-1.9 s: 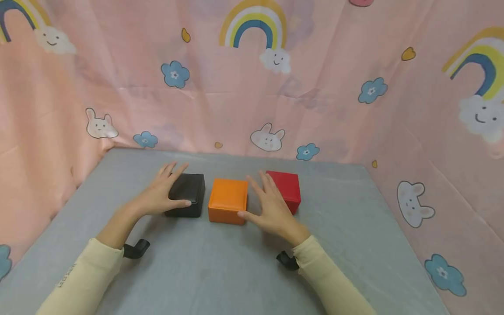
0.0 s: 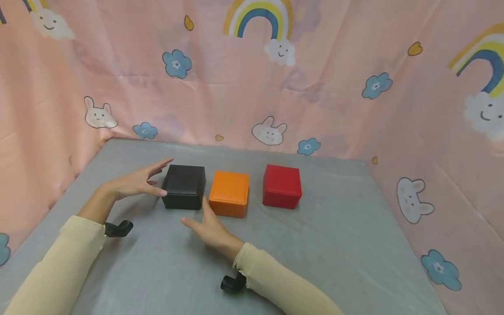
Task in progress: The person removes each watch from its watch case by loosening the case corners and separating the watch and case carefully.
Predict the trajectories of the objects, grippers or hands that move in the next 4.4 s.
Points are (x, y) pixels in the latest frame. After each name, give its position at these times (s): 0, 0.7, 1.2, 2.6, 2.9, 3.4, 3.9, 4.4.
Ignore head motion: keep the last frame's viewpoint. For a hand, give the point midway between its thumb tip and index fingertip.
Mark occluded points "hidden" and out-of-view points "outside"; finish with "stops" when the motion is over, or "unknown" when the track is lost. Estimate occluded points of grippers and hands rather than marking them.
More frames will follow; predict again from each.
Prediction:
left hand: (179, 174) (184, 180) (184, 181) (186, 178) (186, 177) (186, 176) (187, 172) (187, 164)
right hand: (203, 203) (201, 202) (205, 197) stops

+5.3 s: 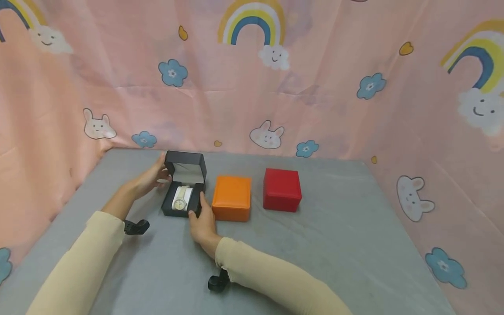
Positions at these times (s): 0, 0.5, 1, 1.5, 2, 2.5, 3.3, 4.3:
cream-strapped wristwatch: (181, 201) (181, 201) (181, 201) (181, 201) (181, 201) (181, 201) (180, 200) (178, 188)
white watch cushion: (183, 198) (183, 198) (183, 198) (183, 198) (182, 196) (182, 197) (182, 194) (179, 184)
left hand: (177, 157) (176, 168) (177, 183) (183, 194) (187, 193) (187, 194) (189, 193) (183, 181)

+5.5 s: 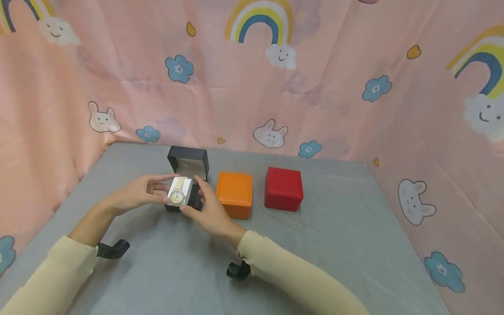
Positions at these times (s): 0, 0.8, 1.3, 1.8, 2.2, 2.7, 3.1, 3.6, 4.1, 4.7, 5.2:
cream-strapped wristwatch: (178, 193) (190, 203) (193, 202) (189, 200) (190, 201) (195, 199) (200, 195) (203, 194) (199, 198) (202, 204) (209, 202)
white watch cushion: (180, 190) (191, 199) (193, 199) (192, 196) (194, 197) (198, 194) (200, 191) (202, 189) (200, 194) (203, 198) (208, 196)
left hand: (183, 187) (192, 197) (197, 197) (194, 193) (195, 195) (201, 191) (204, 189) (207, 187) (203, 189) (206, 197) (212, 195)
right hand: (196, 189) (192, 199) (195, 198) (194, 197) (197, 198) (202, 195) (205, 192) (204, 189) (203, 193) (207, 200) (212, 198)

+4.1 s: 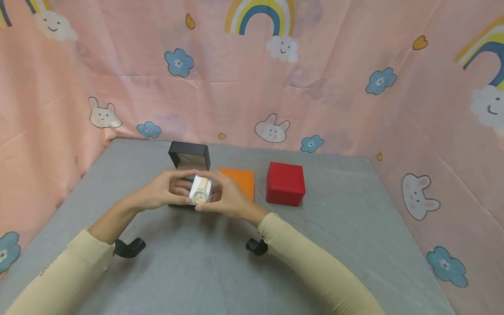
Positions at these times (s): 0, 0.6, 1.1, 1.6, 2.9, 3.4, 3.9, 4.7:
cream-strapped wristwatch: (200, 194) (203, 200) (211, 198) (217, 196) (213, 195) (218, 192) (222, 192) (226, 184)
white watch cushion: (201, 190) (204, 194) (209, 193) (214, 191) (212, 190) (213, 187) (215, 188) (213, 182)
left hand: (205, 185) (208, 193) (213, 191) (218, 189) (217, 190) (218, 185) (219, 185) (216, 179)
right hand: (204, 190) (209, 197) (214, 194) (218, 191) (218, 193) (219, 187) (223, 186) (228, 178)

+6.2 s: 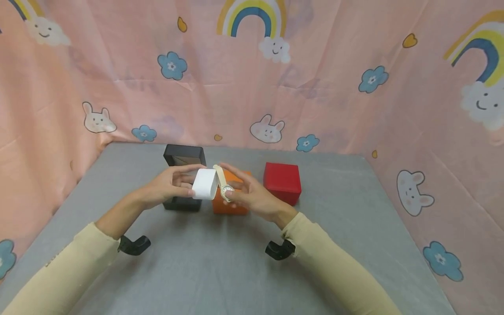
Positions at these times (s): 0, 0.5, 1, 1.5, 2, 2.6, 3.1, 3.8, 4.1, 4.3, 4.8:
cream-strapped wristwatch: (225, 188) (225, 188) (223, 198) (216, 204) (207, 213) (200, 224) (199, 228) (197, 231) (197, 233) (194, 233) (191, 238)
white watch cushion: (205, 184) (192, 178) (190, 184) (184, 185) (180, 186) stops
left hand: (209, 179) (197, 175) (194, 181) (189, 182) (184, 183) stops
right hand: (230, 178) (231, 182) (227, 189) (221, 194) (213, 204) (207, 215) (206, 219) (206, 223) (205, 224) (203, 225) (199, 230)

